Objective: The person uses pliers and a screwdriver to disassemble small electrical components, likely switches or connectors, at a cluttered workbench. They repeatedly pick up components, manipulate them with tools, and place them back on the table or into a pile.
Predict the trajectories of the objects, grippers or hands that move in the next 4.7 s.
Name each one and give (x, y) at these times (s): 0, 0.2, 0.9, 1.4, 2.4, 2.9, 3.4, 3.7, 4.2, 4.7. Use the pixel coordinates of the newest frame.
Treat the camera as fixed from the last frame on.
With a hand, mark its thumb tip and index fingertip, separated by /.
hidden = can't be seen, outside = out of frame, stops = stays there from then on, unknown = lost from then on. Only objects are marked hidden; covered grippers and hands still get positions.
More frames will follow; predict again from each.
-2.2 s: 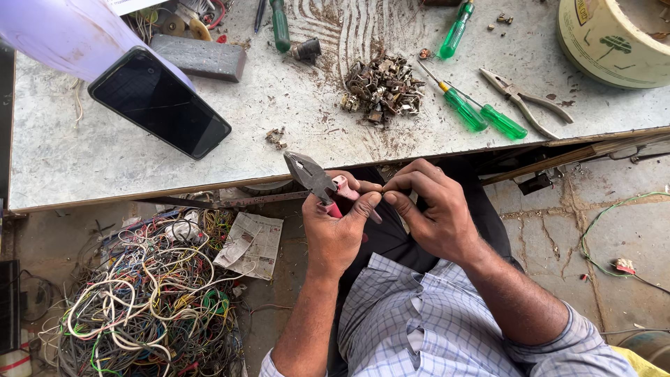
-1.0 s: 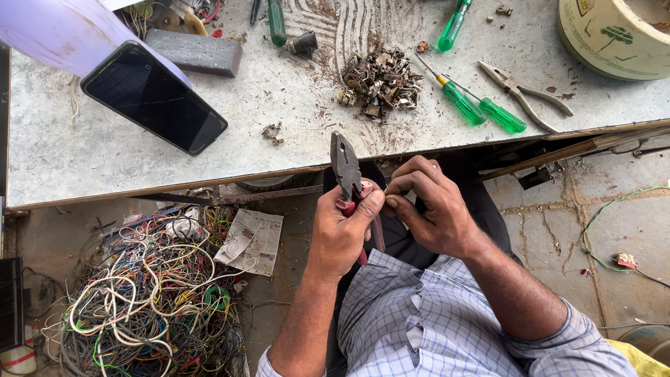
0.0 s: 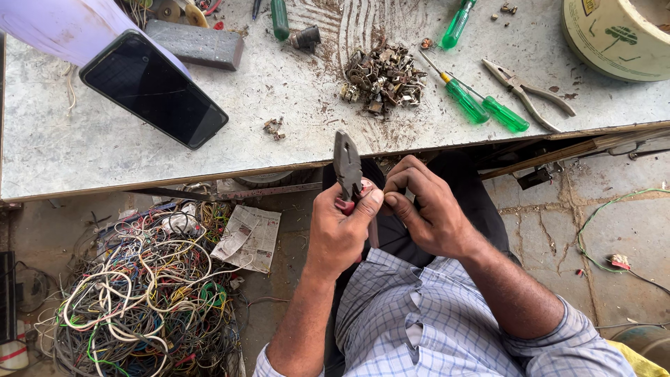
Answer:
red-handled combination pliers: (351, 179) (344, 177) (339, 180) (332, 179) (314, 167) (305, 168) (283, 170) (283, 170) (284, 166) (330, 175)
left hand: (377, 192)/(376, 198) (373, 190)/(376, 202) (369, 187)/(371, 196) (361, 183)/(364, 189) (341, 171)/(345, 178) (334, 172)/(339, 179) (320, 173)/(323, 177) (320, 174)/(320, 177) (323, 170)/(323, 174) (363, 180)/(367, 177)
right hand: (386, 198)/(391, 194) (384, 199)/(388, 192) (378, 196)/(378, 190) (370, 190)/(372, 187) (358, 177)/(355, 173) (355, 179)/(356, 175) (631, 125)/(636, 129) outside outside (392, 222)/(409, 189)

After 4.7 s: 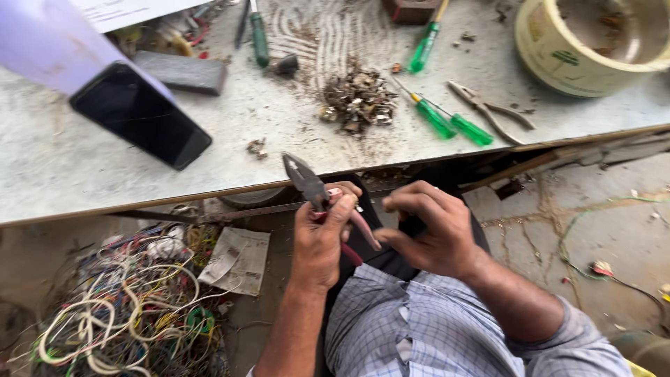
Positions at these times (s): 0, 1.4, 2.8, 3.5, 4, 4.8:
red-handled combination pliers: (315, 194) (256, 196) (283, 183) (312, 182) (308, 178) (317, 181)
left hand: (346, 197)/(350, 194) (285, 192)/(289, 189) (327, 196)/(323, 185) (333, 213)/(343, 175) (329, 220)/(338, 173) (332, 223)/(342, 180)
right hand: (375, 235)/(389, 202) (310, 193)/(301, 177) (489, 22)/(485, 21) (387, 128)/(384, 116) (398, 120)/(396, 110) (396, 112)/(397, 100)

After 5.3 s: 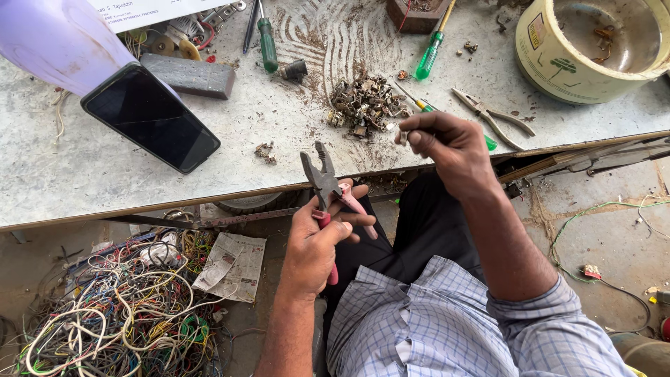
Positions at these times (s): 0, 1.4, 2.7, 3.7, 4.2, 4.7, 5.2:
red-handled combination pliers: (327, 186) (376, 201) (387, 206) (381, 226) (364, 228) (370, 232) (356, 241)
small metal terminal with screw: (404, 136) (391, 176) (405, 184) (396, 199) (402, 203) (399, 212) (380, 218)
left hand: (341, 226)/(350, 184) (381, 233)/(390, 223) (388, 239)/(390, 241) (378, 259)/(388, 244) (367, 262)/(378, 237) (371, 269)/(383, 247) (356, 279)/(371, 261)
right hand: (408, 136)/(404, 126) (391, 187)/(397, 173) (404, 192)/(407, 180) (401, 200)/(406, 193) (408, 203)/(400, 194) (409, 213)/(397, 212) (390, 220)/(382, 214)

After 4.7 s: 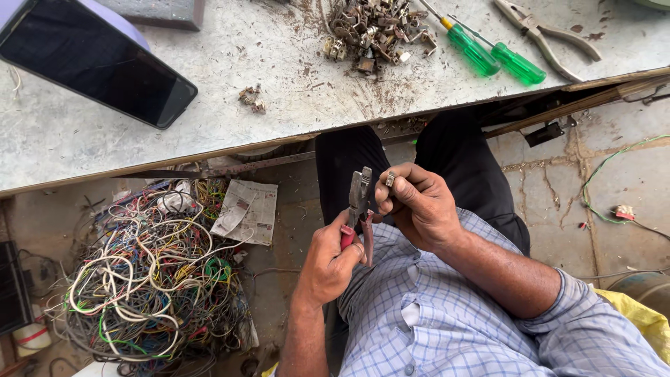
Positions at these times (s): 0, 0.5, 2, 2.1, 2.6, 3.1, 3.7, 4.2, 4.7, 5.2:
red-handled combination pliers: (357, 203) (342, 213) (338, 202) (338, 202) (340, 199) (339, 198) (333, 200) (342, 205) stops
small metal terminal with screw: (389, 180) (365, 190) hidden hidden hidden hidden hidden hidden hidden hidden
small dark metal contact: hidden hidden hidden hidden hidden (359, 92) (363, 92) (406, 85) (384, 90) (440, 81)
left hand: (357, 244)/(372, 219) (342, 254)/(358, 234) (349, 244)/(347, 219) (347, 246)/(349, 217) (344, 244)/(347, 214) (342, 238)/(347, 219) (342, 240)/(343, 221) (346, 241)/(345, 232) (345, 239)/(344, 228) (348, 239)/(344, 227)
right hand: (401, 181)/(387, 180) (376, 192)/(368, 185) (358, 98)/(359, 87) (364, 90)/(365, 80) (368, 93)/(372, 88) (378, 93)/(384, 87) (385, 98)/(390, 93) (423, 91)/(428, 87) (405, 99)/(404, 93) (448, 85)/(453, 82)

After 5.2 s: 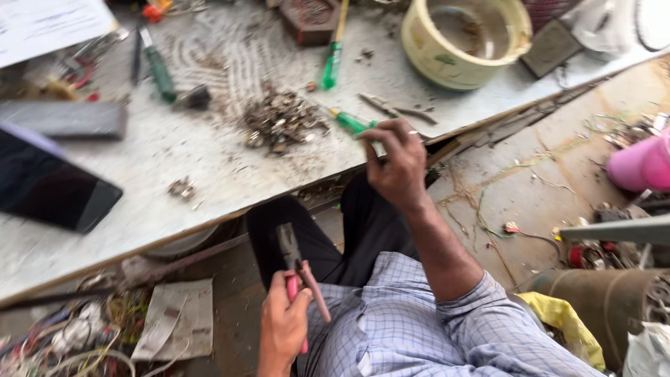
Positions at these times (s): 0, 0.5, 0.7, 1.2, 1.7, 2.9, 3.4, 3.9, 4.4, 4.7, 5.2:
red-handled combination pliers: (292, 256) (294, 257) (292, 257) (275, 254) (278, 255) (278, 255) (280, 254) (282, 255) (310, 254) (326, 230) (311, 235)
small dark metal contact: (358, 137) (460, 109) stops
bent metal contact strip: hidden hidden hidden (327, 124) (331, 132) (453, 112) stops
left hand: (305, 287)/(299, 277) (305, 289)/(301, 279) (305, 287)/(304, 271) (293, 287)/(295, 264) (293, 285)/(299, 267) (295, 290)/(292, 265) (295, 287)/(294, 270) (307, 290)/(298, 265) (329, 297)/(323, 264) (341, 270)/(340, 252) (334, 269)/(333, 246)
right hand: (363, 141)/(366, 138) (471, 114)/(471, 114) (473, 109)/(472, 108) (335, 141)/(331, 128) (343, 134)/(343, 129) (458, 111)/(457, 111) (454, 120)/(458, 118) (408, 157)/(414, 153) (356, 139)/(355, 133) (337, 137)/(322, 127) (344, 122)/(326, 119)

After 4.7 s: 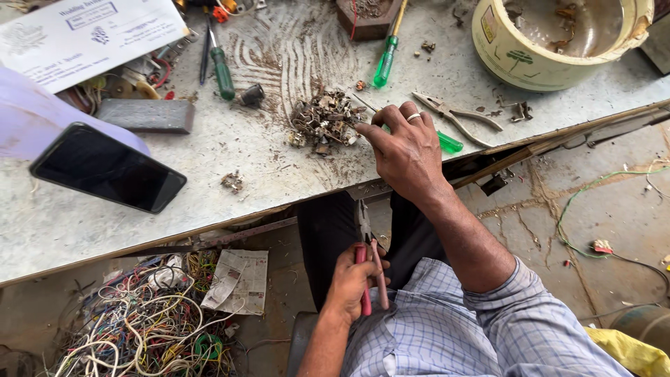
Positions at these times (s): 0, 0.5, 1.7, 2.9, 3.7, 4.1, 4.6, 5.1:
red-handled combination pliers: (364, 228) (349, 232) (349, 229) (362, 230) (359, 231) (356, 238) (354, 233) (349, 236)
small brass switch piece: hidden (364, 117) (374, 142) (368, 207) (364, 209) (358, 206) (357, 206) (353, 209)
left hand: (376, 269)/(378, 251) (368, 268)/(370, 245) (369, 275)/(368, 245) (368, 285)/(373, 245) (363, 278)/(371, 257) (357, 274)/(360, 249) (357, 273)/(356, 266) (356, 271)/(362, 258)
right hand: (375, 140)/(360, 130) (385, 123)/(366, 120) (374, 144)/(375, 141) (368, 218)/(368, 209) (366, 217)/(367, 208) (363, 211)/(365, 204) (361, 211)/(364, 205) (360, 211)/(355, 204)

